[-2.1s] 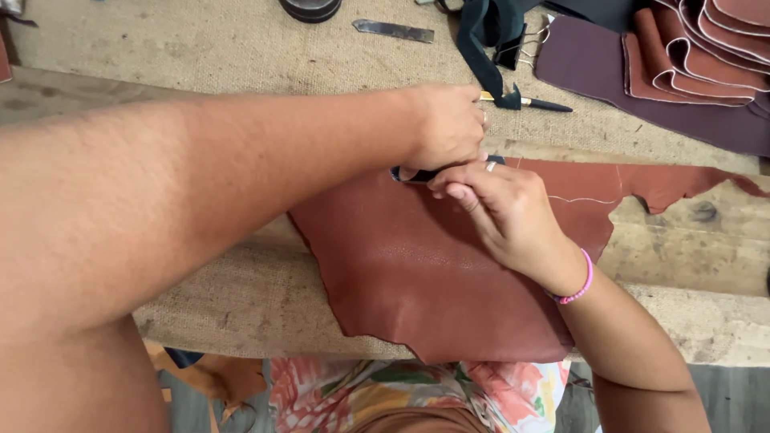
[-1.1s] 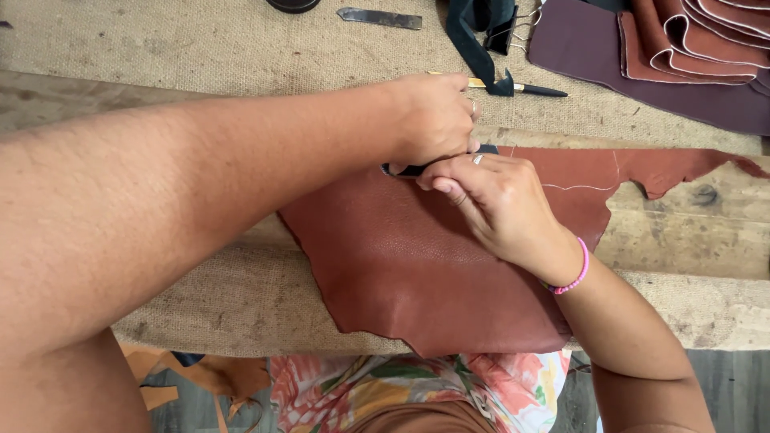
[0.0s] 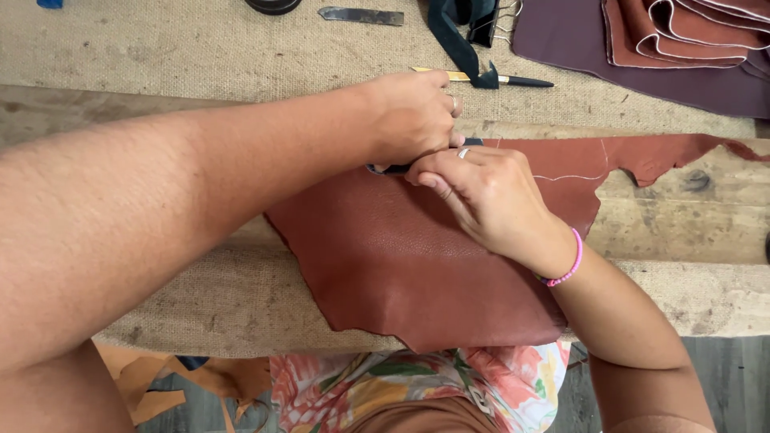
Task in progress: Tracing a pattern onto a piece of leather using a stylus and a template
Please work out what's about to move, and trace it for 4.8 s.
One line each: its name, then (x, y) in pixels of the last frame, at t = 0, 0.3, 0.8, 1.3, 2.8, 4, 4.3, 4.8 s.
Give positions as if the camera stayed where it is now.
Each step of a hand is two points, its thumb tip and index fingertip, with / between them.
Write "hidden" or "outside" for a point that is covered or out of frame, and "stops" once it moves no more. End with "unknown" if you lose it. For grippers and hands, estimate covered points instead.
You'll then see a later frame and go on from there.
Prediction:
black glossy template: (407, 167) (407, 168) (407, 167) (410, 169) (404, 168) (461, 153) (443, 148) (443, 153)
left hand: (393, 166)/(435, 147) (415, 162)/(430, 146) (401, 167)/(433, 145) (437, 164)/(412, 146) (399, 170)/(422, 142) (440, 160)/(419, 167) (405, 163)/(390, 175) (404, 167)/(388, 182)
right hand: (424, 179)/(417, 177) (432, 172)/(428, 174) (430, 172)/(429, 173) (447, 164)/(454, 166) (434, 166)/(439, 169) (466, 204)/(452, 177) (477, 210)/(453, 181) (605, 151)/(580, 196)

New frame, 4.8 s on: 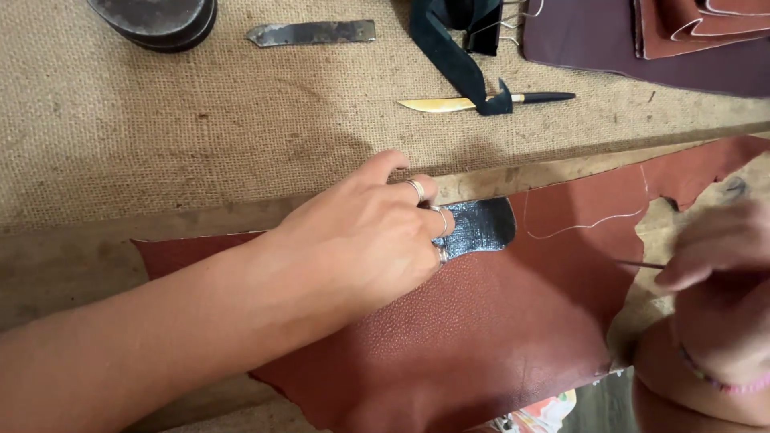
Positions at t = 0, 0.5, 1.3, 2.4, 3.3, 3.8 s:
black glossy template: (467, 227) (469, 223) (469, 222) (502, 215) (506, 205) (504, 205)
thin metal stylus: (647, 265) (476, 274) (485, 268) (637, 238) (595, 254) (605, 243)
left hand: (418, 252)/(399, 274) (418, 252)/(405, 271) (416, 250)/(404, 277) (485, 237)/(491, 237) (471, 227)/(502, 242) (479, 240)/(502, 238)
right hand: (694, 225)/(665, 288) (565, 323)/(526, 311) (549, 307)/(518, 303) (681, 247)/(607, 231) (609, 271)/(566, 254) (622, 252)/(576, 240)

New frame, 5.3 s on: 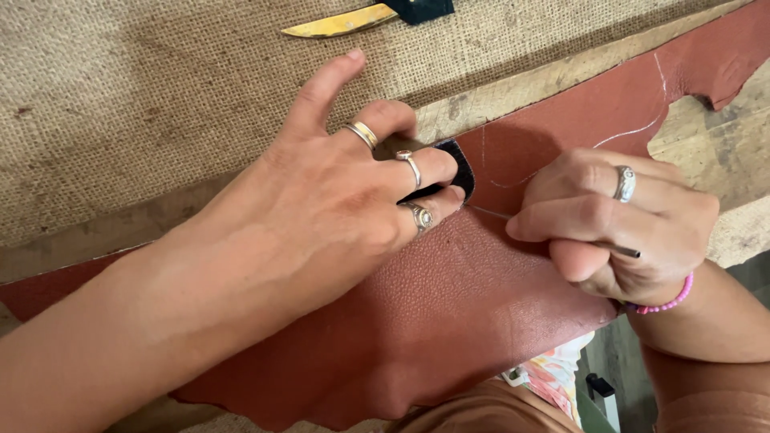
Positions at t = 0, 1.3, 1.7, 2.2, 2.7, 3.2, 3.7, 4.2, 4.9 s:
black glossy template: (454, 166) (447, 175) (444, 177) stops
thin metal stylus: (551, 229) (510, 247) (504, 247) (495, 250) (469, 258) (456, 269) stops
left hand: (405, 202)/(447, 203) (429, 209)/(425, 214) (429, 210)/(436, 211) (434, 209)/(430, 216) (413, 201)/(414, 221) (408, 200)/(397, 224) (408, 201)/(397, 225) (411, 204)/(409, 217) (416, 210)/(409, 214)
right hand: (565, 260)/(520, 232) (519, 283)/(474, 241) (506, 282)/(466, 242) (494, 274)/(462, 241) (471, 292)/(438, 252) (458, 309)/(426, 261) (455, 307)/(421, 265) (464, 311)/(432, 264) (462, 308)/(428, 264)

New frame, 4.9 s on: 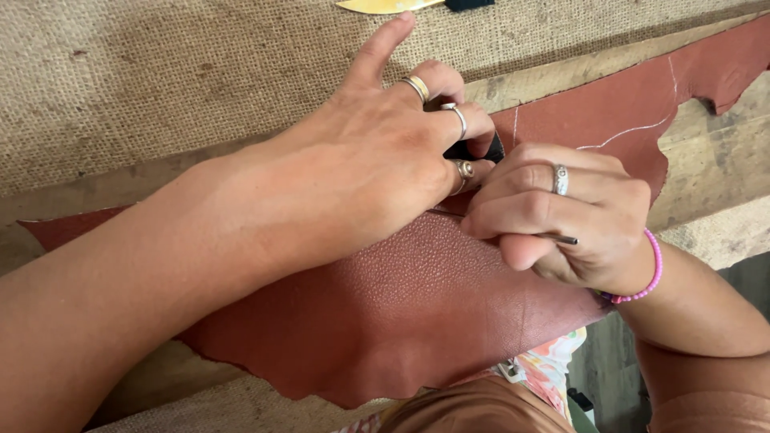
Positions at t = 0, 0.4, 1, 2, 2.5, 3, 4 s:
black glossy template: (475, 150) (439, 173) (432, 157) (370, 365) (495, 368) (456, 391) (367, 368)
thin metal stylus: (508, 226) (656, 186) (752, 146) outside outside hidden hidden
reddish-brown leather hide: (438, 255) (438, 255) (438, 255) (428, 194) (513, 180) (581, 230) (581, 230)
left hand: (452, 182)/(440, 192) (413, 203)/(455, 122) (415, 177)/(395, 139) (356, 366)/(357, 360) (482, 365)/(484, 370) (439, 397)/(437, 397) (355, 369)/(351, 355)
right hand: (517, 254)/(470, 227) (711, 194)/(634, 205) outside/(681, 150) (759, 39)/outside outside outside (761, 224)/outside

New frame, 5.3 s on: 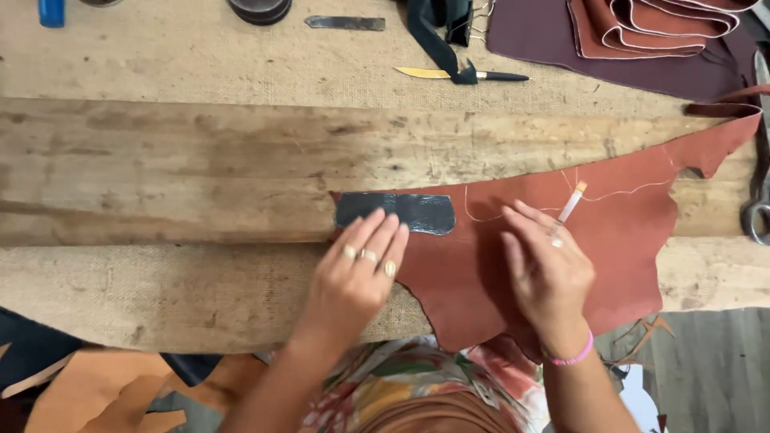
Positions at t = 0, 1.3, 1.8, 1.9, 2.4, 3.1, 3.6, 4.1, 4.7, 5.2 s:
black glossy template: (395, 212) (371, 194) stops
thin metal stylus: (568, 209) (423, 202) (457, 172) (448, 160) (447, 195) (446, 196) (440, 191) stops
left hand: (394, 245)/(404, 228) (318, 186)/(313, 177) (365, 228)/(380, 205) (363, 228)/(379, 205) (369, 247)/(371, 224) (343, 223)/(369, 200) (368, 219)/(378, 200) (384, 231)/(389, 203) stops
right hand: (507, 230)/(503, 214) (391, 235)/(385, 212) (424, 199)/(420, 163) (418, 197)/(413, 176) (416, 223)/(407, 209) (418, 217)/(408, 204) (427, 217)/(406, 202) stops

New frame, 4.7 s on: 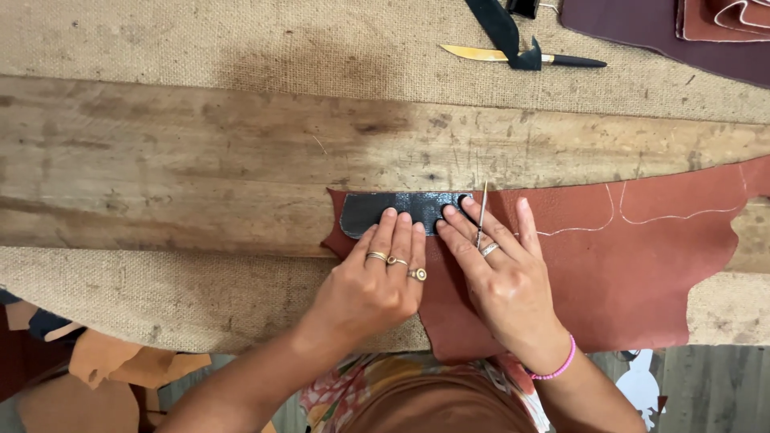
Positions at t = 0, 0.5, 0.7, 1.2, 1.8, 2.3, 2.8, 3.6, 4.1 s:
thin metal stylus: (481, 220) (479, 221) (480, 223) (484, 222) (525, 226) (504, 243) (407, 177) (402, 149) (391, 156)
left hand: (413, 261)/(422, 229) (410, 260)/(419, 230) (413, 259)/(420, 229) (443, 270)/(432, 220) (460, 294)/(434, 215) (471, 291)/(428, 216) (474, 285)/(416, 210) (445, 302)/(400, 232) (458, 283)/(398, 215)
right hand: (463, 248)/(440, 225) (461, 250)/(438, 227) (462, 250)/(438, 227) (468, 246)/(443, 224) (501, 251)/(474, 226) (498, 264)/(464, 237) (399, 177)/(379, 188) (394, 145)/(370, 157) (381, 154)/(363, 162)

